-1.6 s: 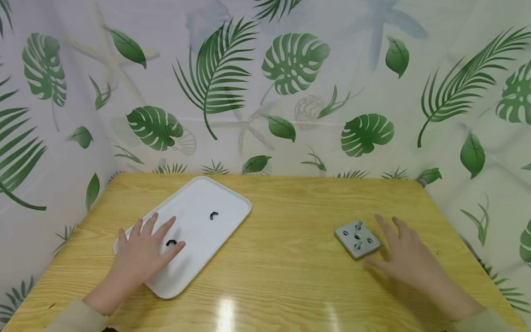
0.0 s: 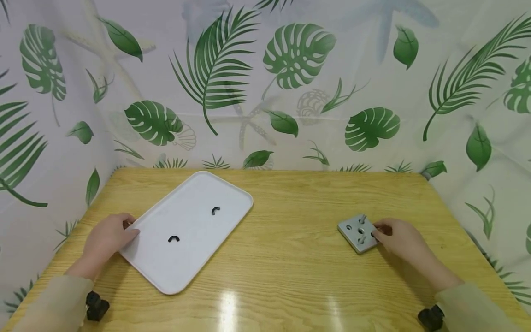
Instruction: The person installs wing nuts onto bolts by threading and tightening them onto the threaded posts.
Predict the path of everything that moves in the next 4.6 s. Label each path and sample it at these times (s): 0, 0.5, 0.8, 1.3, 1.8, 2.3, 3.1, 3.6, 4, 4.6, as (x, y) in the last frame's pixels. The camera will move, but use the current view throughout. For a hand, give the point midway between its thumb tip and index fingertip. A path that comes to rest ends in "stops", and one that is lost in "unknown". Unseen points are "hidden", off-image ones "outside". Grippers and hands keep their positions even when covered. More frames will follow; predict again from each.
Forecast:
white plastic tray: (187, 230) (189, 231) (186, 232) (177, 230) (175, 229) stops
square metal plate with threaded posts: (360, 233) (358, 233) (356, 233) (343, 231) (328, 227) (312, 230) (292, 233) (282, 235) stops
left hand: (153, 223) (151, 223) (148, 227) (142, 235) (141, 240) (141, 243) stops
right hand: (373, 223) (374, 224) (373, 226) (362, 222) (347, 223) (331, 226) (311, 231) (302, 232) (299, 233) (300, 229)

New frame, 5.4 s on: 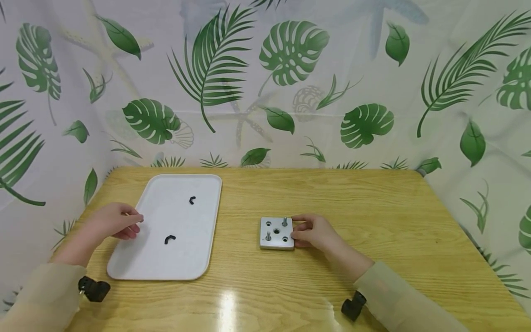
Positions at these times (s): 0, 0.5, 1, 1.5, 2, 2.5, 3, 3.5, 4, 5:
black wing nut: (192, 199) (192, 199) (192, 199) (192, 199) (194, 201) (194, 202) (191, 202) (192, 197) (206, 195) (244, 198)
left hand: (160, 216) (182, 204) (196, 194) (204, 196) (209, 197) (208, 198) (207, 197) (207, 193) (218, 190) (251, 193)

